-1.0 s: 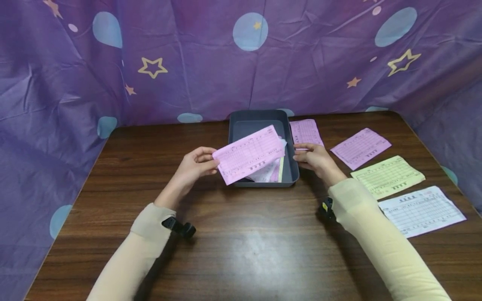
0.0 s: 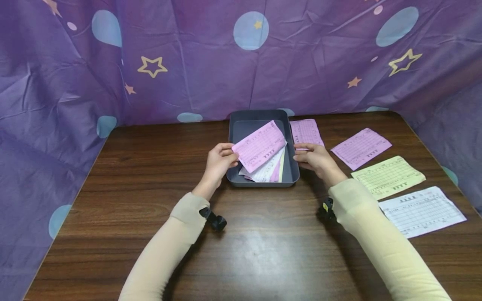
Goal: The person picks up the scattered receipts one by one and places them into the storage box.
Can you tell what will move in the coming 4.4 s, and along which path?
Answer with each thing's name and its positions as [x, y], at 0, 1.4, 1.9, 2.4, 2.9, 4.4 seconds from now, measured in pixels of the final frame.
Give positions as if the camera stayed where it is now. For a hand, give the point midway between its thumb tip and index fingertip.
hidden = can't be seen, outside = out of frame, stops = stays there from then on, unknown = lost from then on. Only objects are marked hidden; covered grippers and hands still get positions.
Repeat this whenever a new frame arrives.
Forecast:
pink receipt: [259, 146] [262, 153] [261, 155] [261, 156] [255, 158] [255, 158]
right hand: [299, 152] [299, 152] [299, 151] [299, 151] [299, 151] [327, 148]

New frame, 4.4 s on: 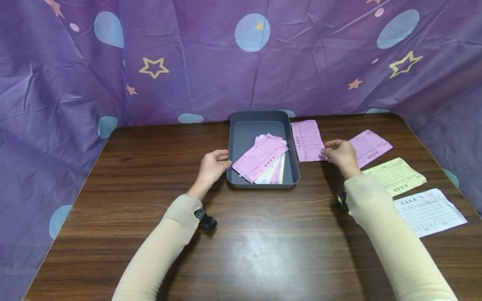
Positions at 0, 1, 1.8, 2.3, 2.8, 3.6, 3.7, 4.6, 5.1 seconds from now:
pink receipt: [308, 140] [307, 143] [315, 141] [320, 137] [300, 139] [269, 144] [267, 145] [258, 157] [259, 158]
right hand: [328, 149] [325, 154] [331, 154] [339, 147] unknown

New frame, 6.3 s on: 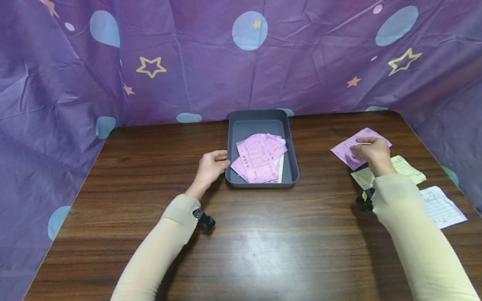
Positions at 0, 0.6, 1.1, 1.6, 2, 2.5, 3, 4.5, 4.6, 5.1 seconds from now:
pink receipt: [358, 147] [360, 148] [355, 146] [338, 150] [332, 153] [329, 158] [329, 155] [273, 139] [269, 142] [259, 152]
right hand: [354, 146] [366, 156] [357, 155] [355, 157] [346, 154] [346, 156] [347, 156] [296, 140] [292, 142] [281, 150]

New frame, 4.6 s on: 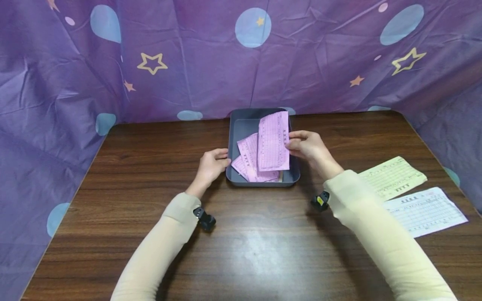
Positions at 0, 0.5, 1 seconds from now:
pink receipt: [273, 141] [262, 151] [260, 155]
right hand: [293, 141] [282, 149] [277, 153]

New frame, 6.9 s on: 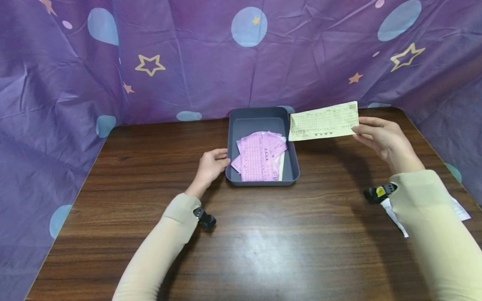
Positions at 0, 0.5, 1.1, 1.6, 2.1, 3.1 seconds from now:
yellow receipt: [324, 122] [296, 126] [268, 142] [259, 152] [258, 156] [260, 156]
right hand: [357, 126] [329, 128] [299, 139] [291, 146] stops

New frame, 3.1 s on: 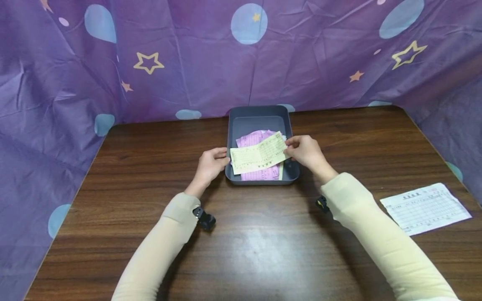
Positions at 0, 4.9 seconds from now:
white receipt: [426, 208] [370, 155]
right hand: [292, 148] [405, 156]

